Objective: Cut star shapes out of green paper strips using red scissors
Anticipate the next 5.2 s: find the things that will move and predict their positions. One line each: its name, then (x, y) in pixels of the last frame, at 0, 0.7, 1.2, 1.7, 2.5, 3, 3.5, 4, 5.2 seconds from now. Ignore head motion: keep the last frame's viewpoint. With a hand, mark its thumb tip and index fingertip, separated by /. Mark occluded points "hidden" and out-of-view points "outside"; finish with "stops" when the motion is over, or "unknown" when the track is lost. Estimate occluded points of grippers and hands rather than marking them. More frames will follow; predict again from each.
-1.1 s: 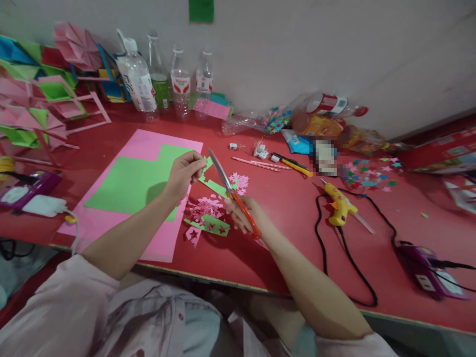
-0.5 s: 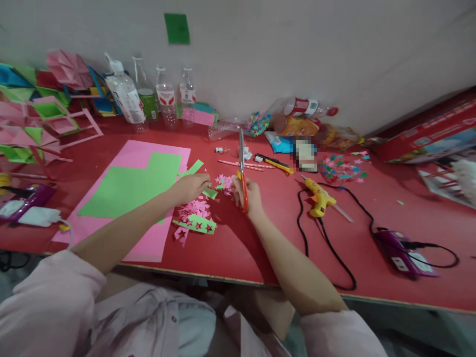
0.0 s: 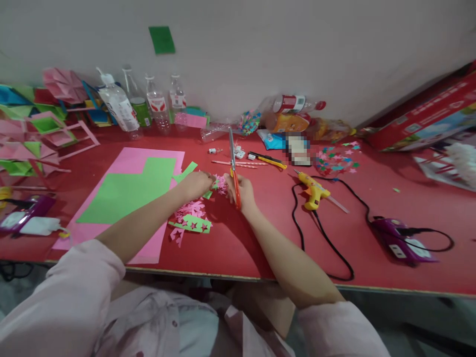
red-handled scissors: (234, 173) (226, 177) (224, 177) (220, 181) (229, 175) (221, 179) (230, 175) (212, 187) (208, 190)
green paper strip: (207, 193) (207, 193) (204, 193) (202, 192) (208, 178) (202, 181) (214, 189) (183, 156) (187, 158)
left hand: (208, 183)/(208, 183) (196, 188)/(196, 189) (195, 191)/(194, 191) (193, 191)/(196, 189) (191, 167)/(193, 163) (200, 178)/(195, 184) (212, 190)/(208, 195) (181, 158)/(180, 165) (185, 158)/(183, 169)
right hand: (221, 172)/(229, 185) (215, 178)/(221, 189) (214, 180)/(220, 190) (212, 186)/(215, 193) (216, 185)/(221, 190) (207, 186)/(213, 193) (212, 184)/(217, 190) (201, 195)/(215, 204) (197, 194)/(210, 206)

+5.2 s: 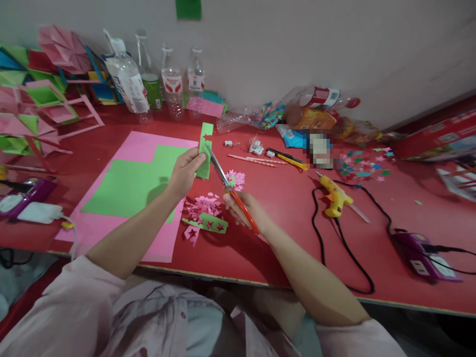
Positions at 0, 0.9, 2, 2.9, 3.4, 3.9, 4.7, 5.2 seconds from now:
left hand: (208, 152)/(204, 164) (208, 152)/(205, 163) (198, 150)/(195, 158) (203, 156)/(196, 167) (199, 155)/(194, 162) stops

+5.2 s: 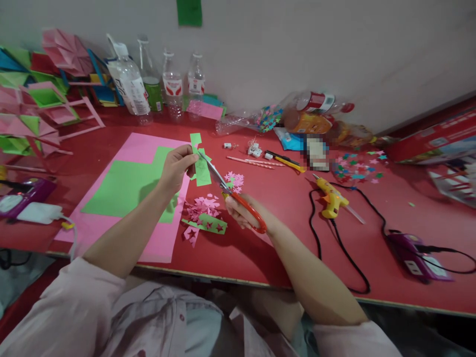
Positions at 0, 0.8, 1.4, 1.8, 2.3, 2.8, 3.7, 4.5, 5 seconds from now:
green paper strip: (200, 160) (204, 157) (206, 156) (205, 155) (206, 155) (206, 156) (199, 156) (200, 150) (200, 152)
left hand: (197, 157)/(191, 163) (202, 156)/(198, 162) (205, 156)/(196, 164) (205, 155)/(194, 166) (203, 156)/(194, 164) (204, 157)/(194, 166) (198, 152)/(191, 160) (201, 151)/(201, 156) (199, 154)/(199, 159)
right hand: (223, 196)/(234, 212) (223, 194)/(227, 211) (218, 193)/(223, 212) (217, 192)/(226, 210) (218, 193)/(227, 210) (217, 193)/(227, 209) (216, 193)/(230, 208) stops

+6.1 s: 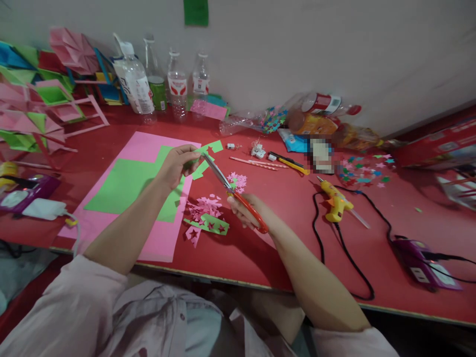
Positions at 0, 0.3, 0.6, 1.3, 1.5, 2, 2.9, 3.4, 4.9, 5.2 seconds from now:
green paper strip: (203, 153) (203, 152) (203, 155) (203, 156) (203, 156) (205, 153) (209, 155) (210, 157) (215, 149) (207, 147)
left hand: (200, 155)/(198, 158) (200, 155)/(199, 159) (201, 157)/(201, 161) (202, 157)/(201, 162) (201, 157)/(200, 163) (203, 155)/(201, 163) (210, 154)/(209, 164) (214, 154)/(209, 169) (212, 163)/(208, 161) (198, 150)/(193, 155)
right hand: (223, 195)/(237, 209) (223, 195)/(235, 211) (223, 194)/(233, 211) (221, 194)/(234, 211) (221, 195)/(235, 211) (225, 193)/(233, 210) (225, 192)/(228, 210) (221, 192)/(228, 210) (229, 186)/(236, 204) (225, 190)/(232, 206)

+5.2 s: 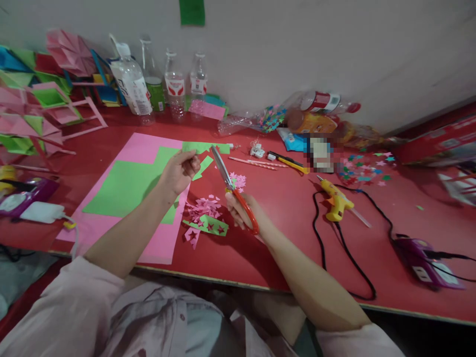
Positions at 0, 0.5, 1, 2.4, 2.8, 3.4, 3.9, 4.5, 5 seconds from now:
green paper strip: (205, 148) (197, 151) (196, 150) (197, 150) (197, 151) (197, 150) (196, 148) stops
left hand: (196, 151)/(190, 156) (203, 154)/(205, 158) (201, 152)/(202, 159) (201, 154)/(201, 163) (202, 154)/(201, 163) (202, 154)/(200, 164) (200, 153)/(197, 160) stops

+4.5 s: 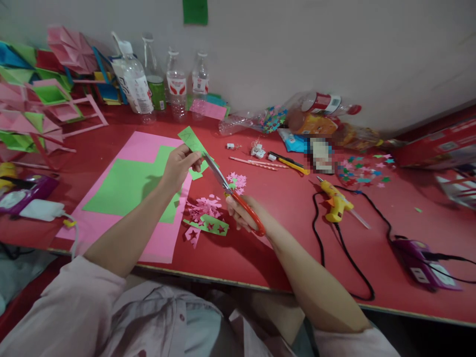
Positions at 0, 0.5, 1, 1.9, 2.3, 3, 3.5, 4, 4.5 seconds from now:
left hand: (200, 153)/(200, 157) (201, 153)/(199, 157) (201, 155)/(200, 158) (201, 155)/(200, 158) (200, 156)/(199, 161) (201, 156)/(202, 164) stops

